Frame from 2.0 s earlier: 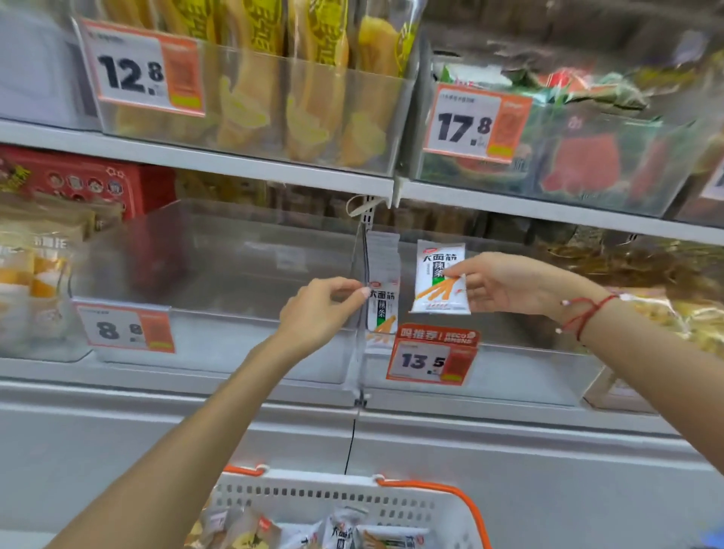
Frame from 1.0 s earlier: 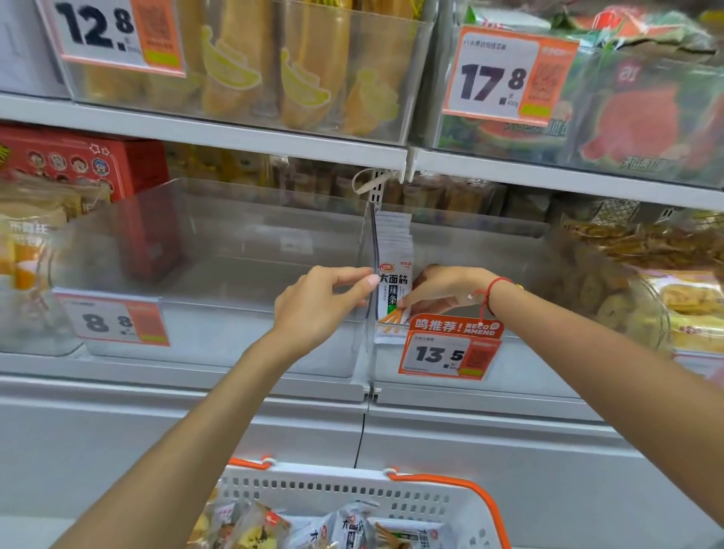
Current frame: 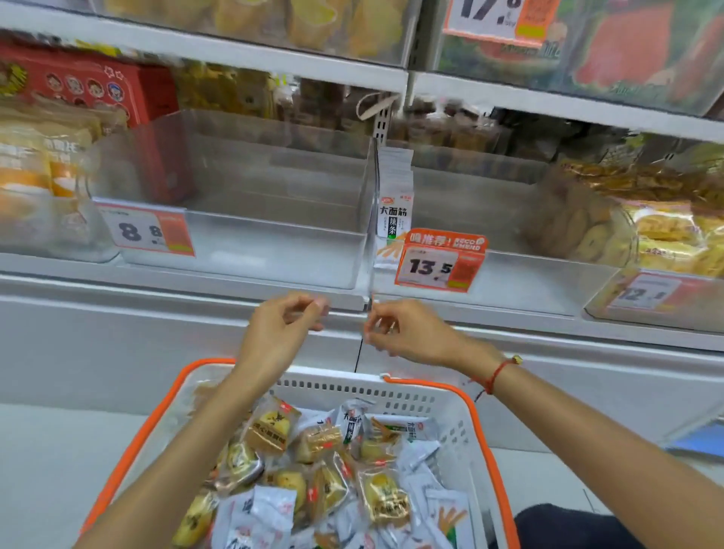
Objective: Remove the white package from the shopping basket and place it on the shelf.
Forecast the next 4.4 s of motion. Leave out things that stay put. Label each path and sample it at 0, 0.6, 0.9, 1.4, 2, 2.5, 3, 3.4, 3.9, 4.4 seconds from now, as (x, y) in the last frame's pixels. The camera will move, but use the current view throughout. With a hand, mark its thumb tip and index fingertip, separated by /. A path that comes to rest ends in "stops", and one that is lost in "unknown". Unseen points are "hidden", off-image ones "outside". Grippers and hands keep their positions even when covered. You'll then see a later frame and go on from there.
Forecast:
white snack packet: (273, 513) (273, 513) (283, 501) (323, 372) (434, 177) (393, 223) (394, 231) stops
white snack packet: (236, 530) (236, 530) (236, 530) (236, 530) (236, 530) (236, 530) (236, 530) (236, 530) (236, 530) outside
left hand: (323, 300)/(332, 307) (268, 510)/(267, 503) (276, 487)/(275, 475) (309, 373)/(309, 368) (377, 187)/(374, 176) (373, 197)/(375, 184) (372, 197)/(377, 183) (374, 199)/(374, 183) (289, 335)/(295, 332) (260, 544)/(268, 495)
right hand: (364, 335)/(362, 335) (281, 503)/(308, 508) (295, 465)/(297, 468) (330, 367)/(332, 359) (439, 183)/(435, 187) (398, 228)/(400, 224) (399, 235)/(399, 233) (421, 188)/(419, 186) (340, 376)/(338, 377) (279, 541)/(300, 528)

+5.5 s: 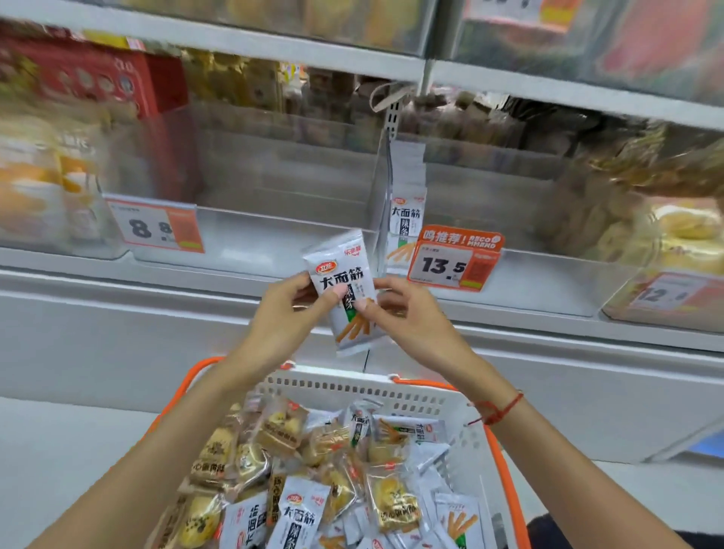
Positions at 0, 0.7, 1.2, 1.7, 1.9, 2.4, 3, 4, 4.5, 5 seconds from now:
white snack packet: (345, 291) (437, 181) (404, 233) (401, 244) (401, 244) (401, 244) (401, 244) (401, 244) (401, 244) hidden
white snack packet: (297, 517) (297, 517) (297, 517) (297, 517) (297, 517) (297, 517) (309, 528) (421, 198) (423, 191) (404, 242)
left hand: (342, 288)/(349, 285) (395, 191)/(387, 197) (395, 192)/(390, 202) (395, 191)/(388, 196) (387, 201)/(384, 187) (315, 382)/(317, 388) (312, 504)/(287, 506) (376, 184)/(369, 187) (400, 209)/(385, 191) (399, 206)/(387, 188)
right hand: (355, 300)/(357, 289) (439, 196)/(437, 197) (408, 237)/(411, 224) (426, 212)/(425, 208) (431, 189)/(429, 180) (356, 397)/(352, 396) (314, 483)/(326, 490) (430, 199)/(428, 197) (427, 207)/(428, 202) (409, 247)/(420, 240)

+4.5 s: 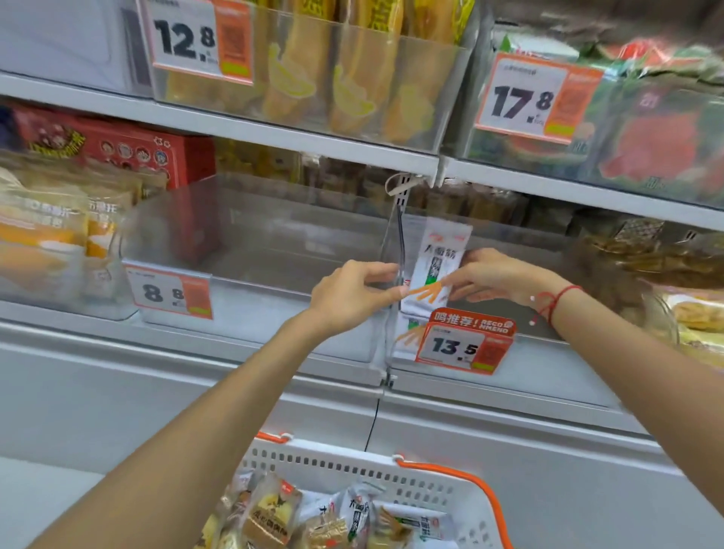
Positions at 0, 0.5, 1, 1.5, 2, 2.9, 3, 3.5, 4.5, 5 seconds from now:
white snack packet: (434, 268) (414, 316) (420, 309) (420, 309) (420, 309) (420, 309) (420, 309) (420, 309) hidden hidden
white snack packet: outside outside outside outside outside outside outside (405, 362) (416, 307) (417, 319)
left hand: (412, 288)/(397, 266) (412, 285)/(399, 264) (408, 291)/(401, 266) (303, 442)/(312, 425) outside/(301, 525) outside (331, 512)/(309, 535) (400, 292)/(404, 289) (408, 273)/(401, 250) (405, 275)/(401, 253)
right hand: (438, 283)/(439, 277) (419, 321)/(430, 314) (450, 258)/(443, 262) (369, 454)/(365, 465) outside outside outside (403, 355)/(390, 352) (418, 314)/(434, 320) (430, 276)/(444, 282)

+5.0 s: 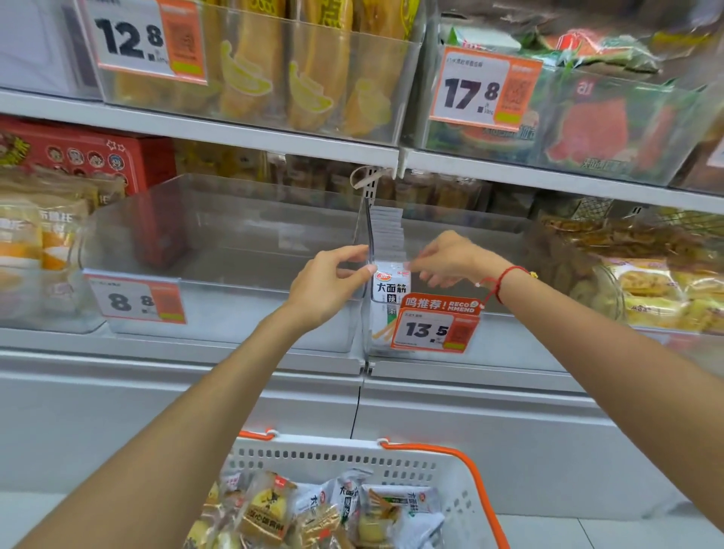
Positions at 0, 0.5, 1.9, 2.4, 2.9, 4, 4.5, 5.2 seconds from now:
white snack packet: hidden hidden (353, 450) (426, 237) (394, 289) (391, 297) (398, 302) (398, 302)
left hand: (375, 265)/(370, 244) (294, 399)/(302, 401) (343, 460)/(340, 456) (410, 259)/(411, 225) (394, 272)/(391, 240) (385, 268)/(389, 241) (379, 259)/(385, 239) (336, 449)/(343, 440)
right hand: (399, 265)/(413, 270) (363, 442)/(361, 446) (364, 432)/(358, 399) (429, 251)/(420, 241) (402, 296)/(403, 294) (401, 289)/(404, 297) (435, 243)/(432, 243) (358, 493)/(353, 491)

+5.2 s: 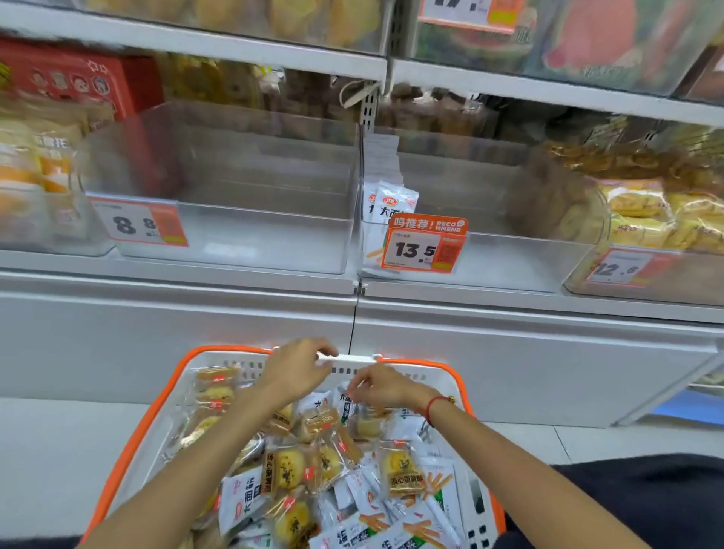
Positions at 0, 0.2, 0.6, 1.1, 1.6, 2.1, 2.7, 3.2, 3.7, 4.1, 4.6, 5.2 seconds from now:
white snack packet: hidden hidden hidden hidden (369, 486) (359, 404) (348, 280) (387, 203) (404, 176) (384, 223) stops
left hand: (332, 358)/(339, 351) (337, 417)/(340, 393) (335, 421)/(326, 406) (316, 416)/(323, 398) (326, 433)/(330, 404) (380, 458)/(363, 394) (333, 284)/(335, 272) (375, 234)/(377, 224) (369, 178)/(359, 162) (368, 177)/(362, 167) (366, 174)/(360, 164) (359, 206)/(358, 182)
right hand: (353, 394)/(350, 393) (349, 435)/(350, 411) (380, 431)/(375, 422) (382, 430)/(373, 431) (379, 472)/(382, 461) (357, 377)/(355, 376) (362, 307)/(354, 300) (398, 226)/(387, 210) (413, 193)/(407, 187) (399, 219)/(404, 222) (388, 220)/(394, 220) (398, 168)/(401, 157)

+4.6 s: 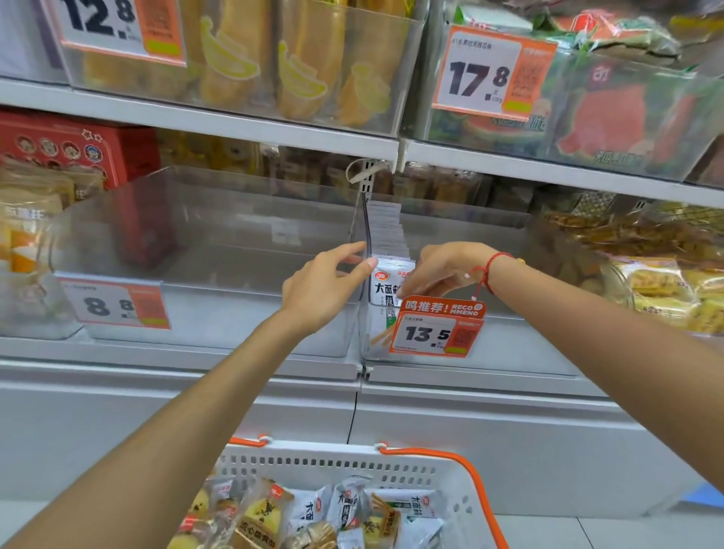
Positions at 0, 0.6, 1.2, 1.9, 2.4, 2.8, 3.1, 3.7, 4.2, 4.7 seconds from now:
white snack packet: outside outside outside outside outside outside outside (434, 230) (408, 294) (391, 308)
left hand: (374, 252)/(366, 238) (366, 286)/(365, 259) (363, 282)/(363, 256) (307, 360)/(314, 344) outside/(318, 514) (316, 524)/(324, 481) (320, 504)/(341, 474) (413, 224)/(407, 213) (399, 270)/(381, 253) (391, 277)/(382, 263)
right hand: (396, 297)/(401, 295) (410, 247)/(411, 234) (388, 283)/(413, 279) (362, 405)/(361, 407) outside/(348, 544) (347, 534)/(362, 536) (331, 479)/(323, 486) (429, 229)/(423, 212) (401, 282)/(419, 288) (393, 292)/(394, 292)

